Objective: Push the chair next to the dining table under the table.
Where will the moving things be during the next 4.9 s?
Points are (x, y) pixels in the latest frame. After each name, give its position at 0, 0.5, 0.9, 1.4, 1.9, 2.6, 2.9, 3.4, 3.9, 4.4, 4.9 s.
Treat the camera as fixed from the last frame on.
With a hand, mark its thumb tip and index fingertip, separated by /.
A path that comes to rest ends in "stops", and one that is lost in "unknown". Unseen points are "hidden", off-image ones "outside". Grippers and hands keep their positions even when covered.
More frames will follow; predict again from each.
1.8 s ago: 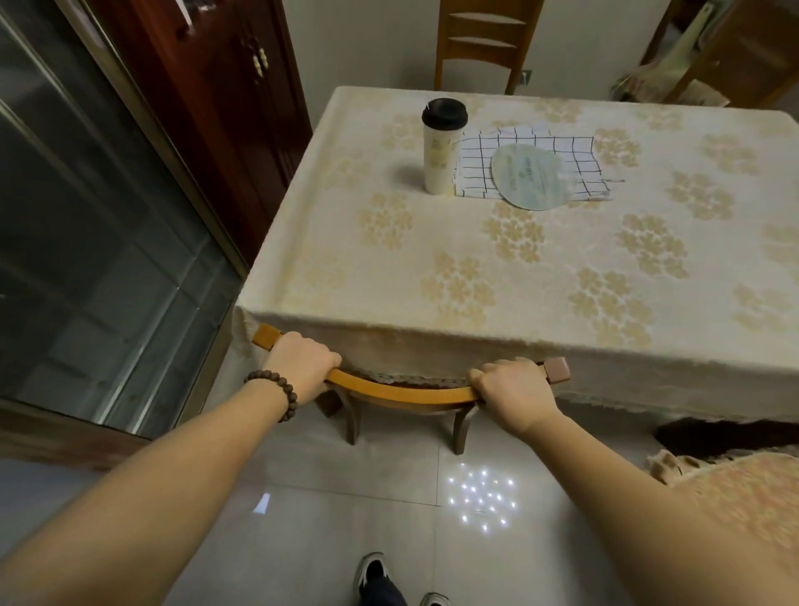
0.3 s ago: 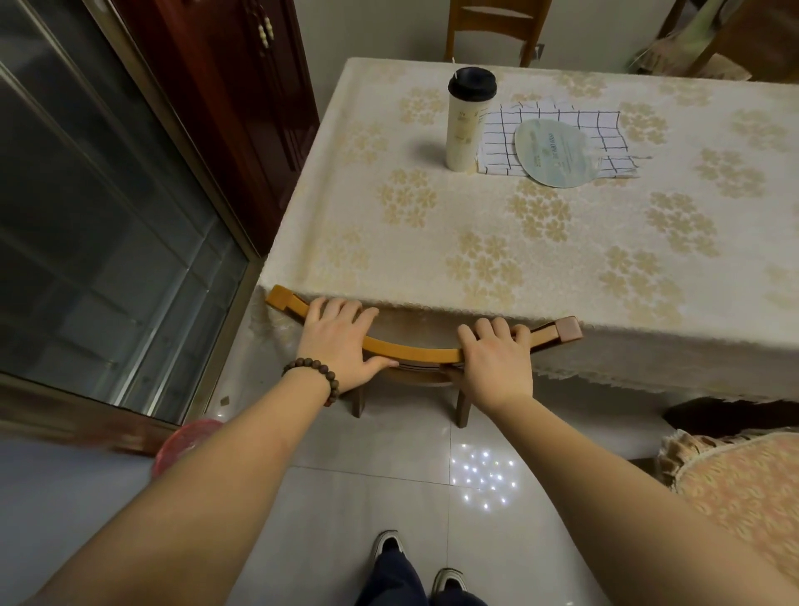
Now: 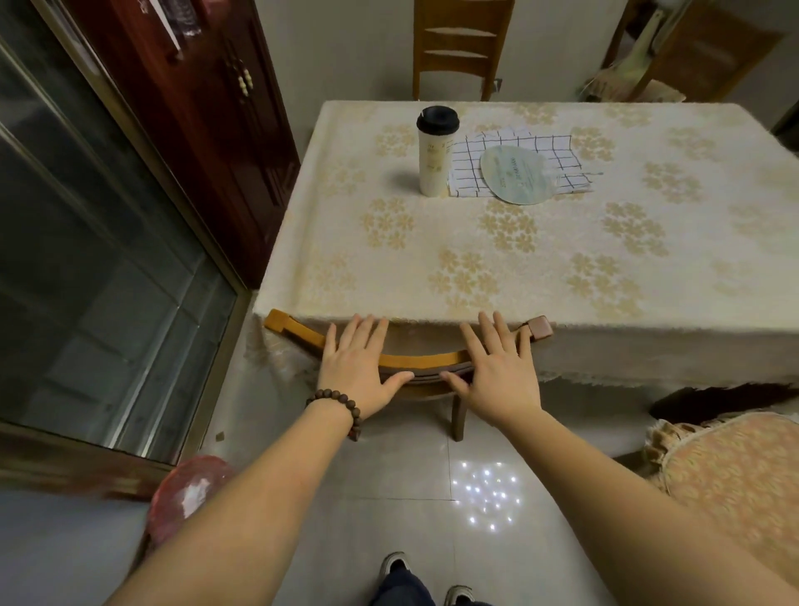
wooden slat-back dining chair: (737, 481) (737, 481) (737, 481) (737, 481) (737, 481) outside outside outside (785, 530) (736, 462) (692, 400)
left hand: (413, 365)/(385, 311) (572, 452)/(557, 385) outside/(736, 546) outside outside outside outside outside outside outside outside/(765, 379)
right hand: (441, 365)/(464, 316) (582, 451)/(623, 417) outside outside outside outside outside outside outside outside outside

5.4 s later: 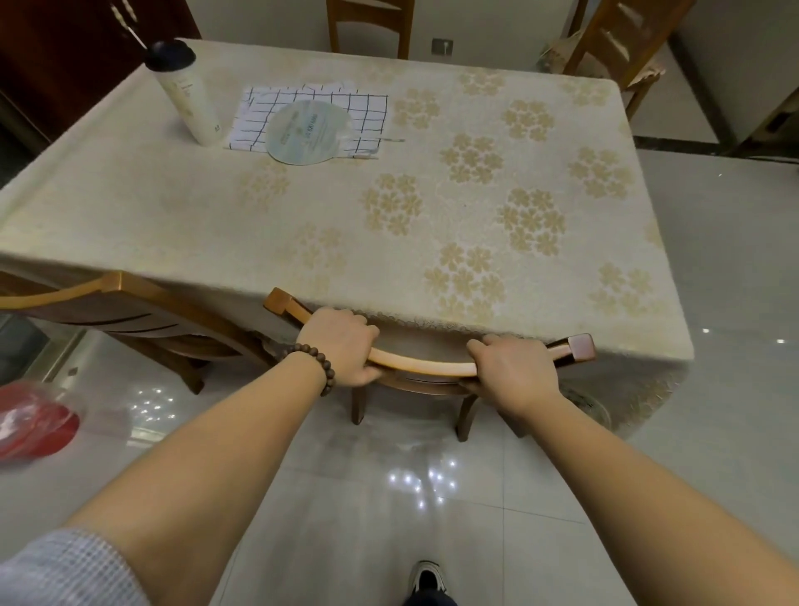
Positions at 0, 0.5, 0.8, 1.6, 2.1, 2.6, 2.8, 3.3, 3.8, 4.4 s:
left hand: (391, 364)/(362, 340) (393, 376)/(367, 311) (416, 481)/(386, 406) outside/(725, 540) outside outside outside (779, 104)/(750, 85) (761, 4)/outside outside
right hand: (463, 370)/(479, 355) (464, 386)/(481, 329) (502, 483)/(531, 430) outside outside outside outside outside (793, 17)/(786, 11) outside

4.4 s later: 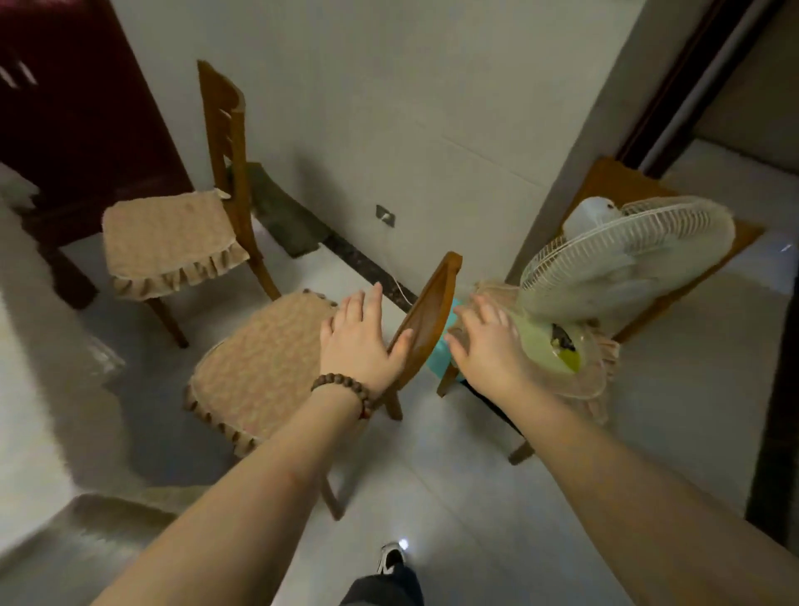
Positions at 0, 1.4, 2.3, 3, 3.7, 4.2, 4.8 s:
wooden slat-back dining chair: (325, 369) (379, 357) (341, 312) (272, 278) (259, 271) (276, 271) (262, 282)
left hand: (410, 321)/(377, 279) (404, 377)/(373, 398) (390, 287)/(371, 310) (285, 221)/(260, 238) (284, 188)/(276, 206) (314, 181)/(313, 196) (314, 188)/(308, 192)
right hand: (448, 329)/(458, 303) (438, 332)/(433, 317) (398, 253)/(388, 244) (295, 183)/(294, 178) (280, 163)/(265, 162) (289, 161)/(285, 154) (268, 161)/(264, 157)

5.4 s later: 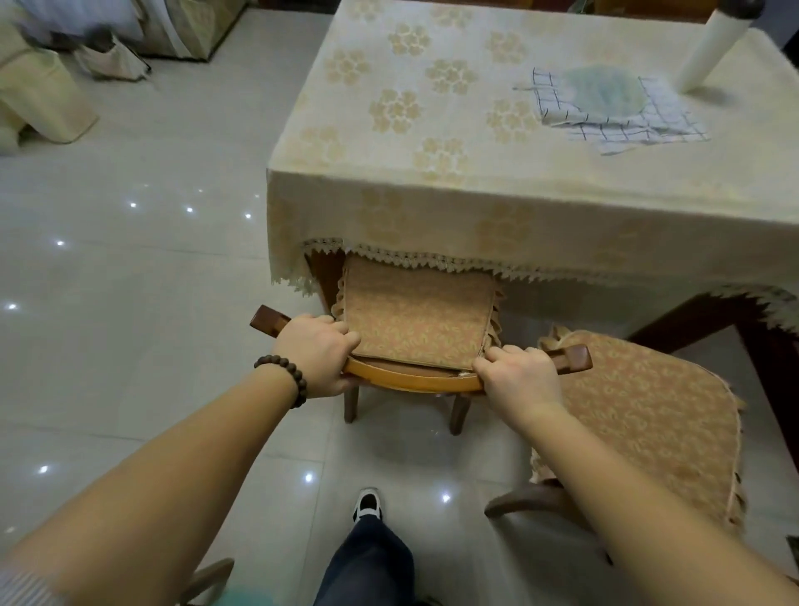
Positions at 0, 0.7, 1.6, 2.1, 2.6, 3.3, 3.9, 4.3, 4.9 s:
wooden slat-back dining chair: (415, 356) (425, 296) (421, 266) (424, 246) (409, 248) stops
wooden slat-back dining chair: (649, 450) (649, 450) (649, 450) (649, 450) (649, 450) (649, 450) (648, 483) (636, 473) (607, 412)
left hand: (374, 373)/(354, 346) (378, 248)/(366, 230) (388, 207)/(371, 189) (407, 180)/(394, 151) (566, 306)/(559, 259) outside outside outside/(777, 594) (682, 416)/(693, 413)
right hand: (494, 393)/(495, 387) (458, 267)/(474, 255) (454, 214)/(469, 204) (465, 195)/(484, 155) (613, 314)/(663, 282) outside outside outside outside

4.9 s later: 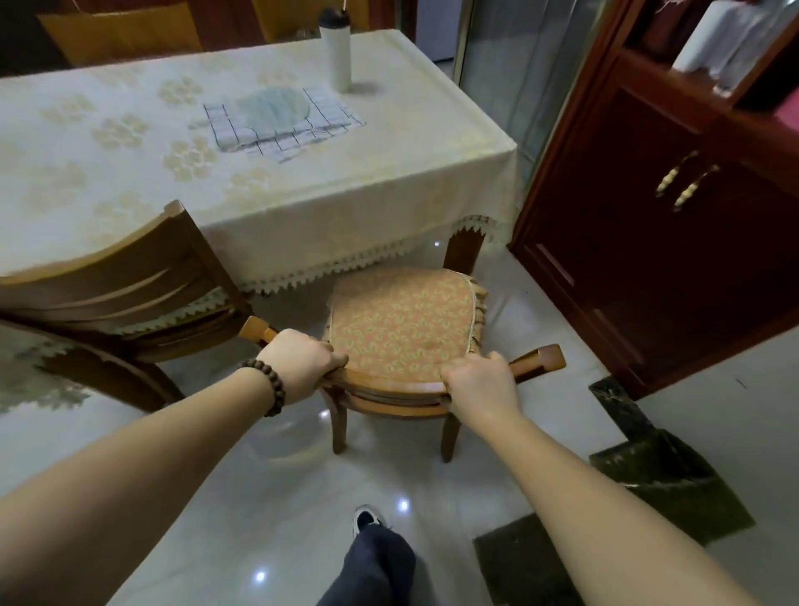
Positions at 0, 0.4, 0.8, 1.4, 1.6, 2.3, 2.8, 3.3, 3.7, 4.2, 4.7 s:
wooden slat-back dining chair: (402, 369) (401, 329) (408, 311) (411, 286) (405, 276) (396, 276) (398, 279) (409, 258) (372, 265) (391, 270) (395, 258)
left hand: (329, 363)/(345, 355) (349, 298)/(354, 294) (385, 267)/(386, 264) (398, 229)/(397, 225) (389, 217)/(388, 210) (386, 211)/(361, 176) (395, 216)/(368, 188) (409, 198)/(381, 170) (360, 204)/(337, 169) (376, 211)/(356, 186) (387, 197)/(363, 156)
right hand: (454, 411)/(457, 394) (459, 337)/(464, 312) (470, 262)/(473, 252) (469, 214)/(470, 204) (456, 203)/(457, 193) (444, 217)/(437, 190) (447, 213)/(442, 197) (448, 188)/(453, 179) (405, 186)/(411, 176) (442, 204)/(443, 182) (436, 192)/(421, 165)

